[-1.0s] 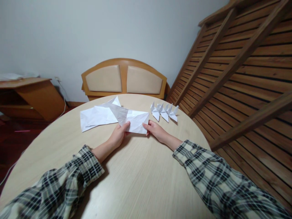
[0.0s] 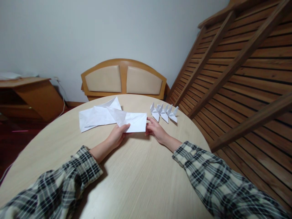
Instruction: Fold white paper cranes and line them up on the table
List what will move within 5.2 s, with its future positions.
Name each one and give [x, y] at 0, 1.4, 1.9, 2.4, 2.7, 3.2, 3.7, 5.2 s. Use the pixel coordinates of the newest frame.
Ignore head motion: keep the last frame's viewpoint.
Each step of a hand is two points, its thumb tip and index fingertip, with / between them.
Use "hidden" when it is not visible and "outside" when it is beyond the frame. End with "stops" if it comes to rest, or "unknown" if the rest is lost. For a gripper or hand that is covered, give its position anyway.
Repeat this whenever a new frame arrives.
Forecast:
left hand: [131, 124]/[131, 121] [133, 121]/[139, 125] [135, 125]/[138, 127] [133, 123]/[136, 126] [134, 123]/[137, 127] [135, 124]/[136, 128] [132, 122]/[133, 126] [128, 121]/[129, 123]
right hand: [145, 128]/[143, 120] [145, 121]/[148, 124] [144, 121]/[148, 125] [144, 122]/[146, 120] [144, 121]/[146, 121] [141, 126]/[142, 127] [142, 123]/[143, 127] [149, 116]/[144, 127]

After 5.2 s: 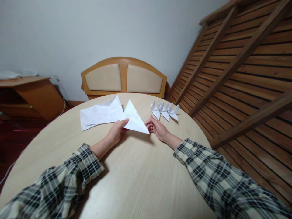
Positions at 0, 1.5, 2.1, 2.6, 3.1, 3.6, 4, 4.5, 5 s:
white paper sheet, partly folded: [133, 120] [139, 131] [141, 130] [141, 129] [139, 130] [138, 130] [139, 132] [140, 131] [143, 127]
left hand: [129, 119]/[130, 122] [138, 129]/[137, 132] [136, 125]/[133, 122] [133, 123]/[135, 125] [134, 123]/[135, 127] [134, 123]/[134, 127] [135, 124]/[132, 127] [134, 126]/[134, 124] [137, 128]/[137, 124]
right hand: [150, 114]/[145, 125] [142, 128]/[140, 128] [143, 127]/[142, 128] [142, 126]/[141, 125] [142, 124]/[139, 125] [140, 127]/[138, 125] [140, 132]/[137, 126] [140, 133]/[138, 127] [142, 126]/[141, 120]

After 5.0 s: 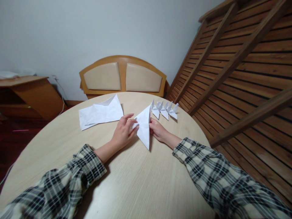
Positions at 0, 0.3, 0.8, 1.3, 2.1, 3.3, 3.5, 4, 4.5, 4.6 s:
white paper sheet, partly folded: [143, 127] [144, 124] [146, 120] [143, 123] [143, 122] [138, 127] [139, 127] [142, 127] [142, 133] [143, 134]
left hand: [137, 127]/[137, 123] [138, 128]/[137, 124] [143, 134]/[139, 124] [133, 131]/[137, 119] [133, 130]/[138, 115] [135, 127]/[137, 120] [136, 127]/[138, 119] [129, 118]/[137, 121] [134, 117]/[132, 130] [135, 118]/[129, 131]
right hand: [142, 125]/[141, 120] [144, 125]/[142, 118] [141, 126]/[141, 121] [141, 129]/[142, 125] [145, 125]/[146, 109] [144, 126]/[139, 113] [145, 125]/[140, 115] [147, 122]/[143, 118] [143, 125]/[143, 127] [145, 124]/[143, 126]

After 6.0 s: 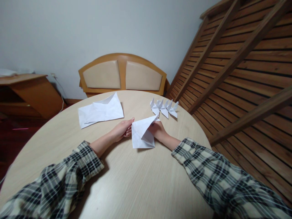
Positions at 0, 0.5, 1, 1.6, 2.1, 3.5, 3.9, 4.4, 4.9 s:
white paper sheet, partly folded: [143, 133] [144, 130] [142, 133] [140, 130] [133, 124] [137, 117] [134, 119] [134, 119] [132, 115]
left hand: [136, 118]/[128, 129] [135, 116]/[129, 128] [137, 121]/[137, 127] [136, 119]/[137, 123] [129, 115]/[128, 120] [125, 112]/[127, 121] [131, 117]/[132, 118] [134, 120]/[134, 117] [135, 121]/[133, 124]
right hand: [142, 124]/[143, 126] [142, 122]/[143, 124] [142, 124]/[140, 122] [144, 122]/[141, 121] [143, 126]/[138, 123] [149, 114]/[141, 114] [145, 117]/[137, 117] [143, 119]/[137, 116] [144, 120]/[142, 109]

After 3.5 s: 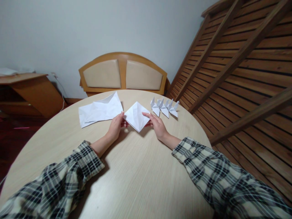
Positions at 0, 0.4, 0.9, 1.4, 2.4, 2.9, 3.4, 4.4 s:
left hand: [126, 112]/[127, 121] [131, 116]/[132, 118] [134, 119]/[134, 117] [135, 121]/[133, 124] [134, 120]/[134, 123] [136, 122]/[134, 126] [137, 124]/[135, 128] [140, 129]/[139, 128]
right hand: [149, 113]/[141, 114] [146, 116]/[137, 116] [144, 119]/[137, 115] [144, 119]/[142, 108] [144, 119]/[145, 114] [143, 120]/[143, 113] [143, 119]/[145, 118] [143, 119]/[146, 118]

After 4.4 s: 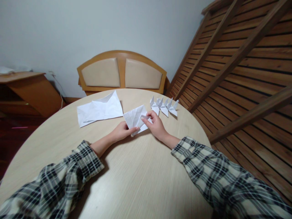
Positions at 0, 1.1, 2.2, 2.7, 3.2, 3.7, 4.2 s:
left hand: [140, 128]/[138, 128] [139, 129]/[137, 130] [139, 126]/[136, 128] [140, 129]/[135, 133] [139, 129]/[136, 133] [140, 128]/[137, 133] [139, 130]/[136, 138]
right hand: [142, 119]/[146, 118] [143, 116]/[146, 120] [146, 114]/[148, 121] [148, 113]/[150, 119] [149, 111]/[151, 118] [144, 115]/[143, 120] [140, 118]/[140, 122]

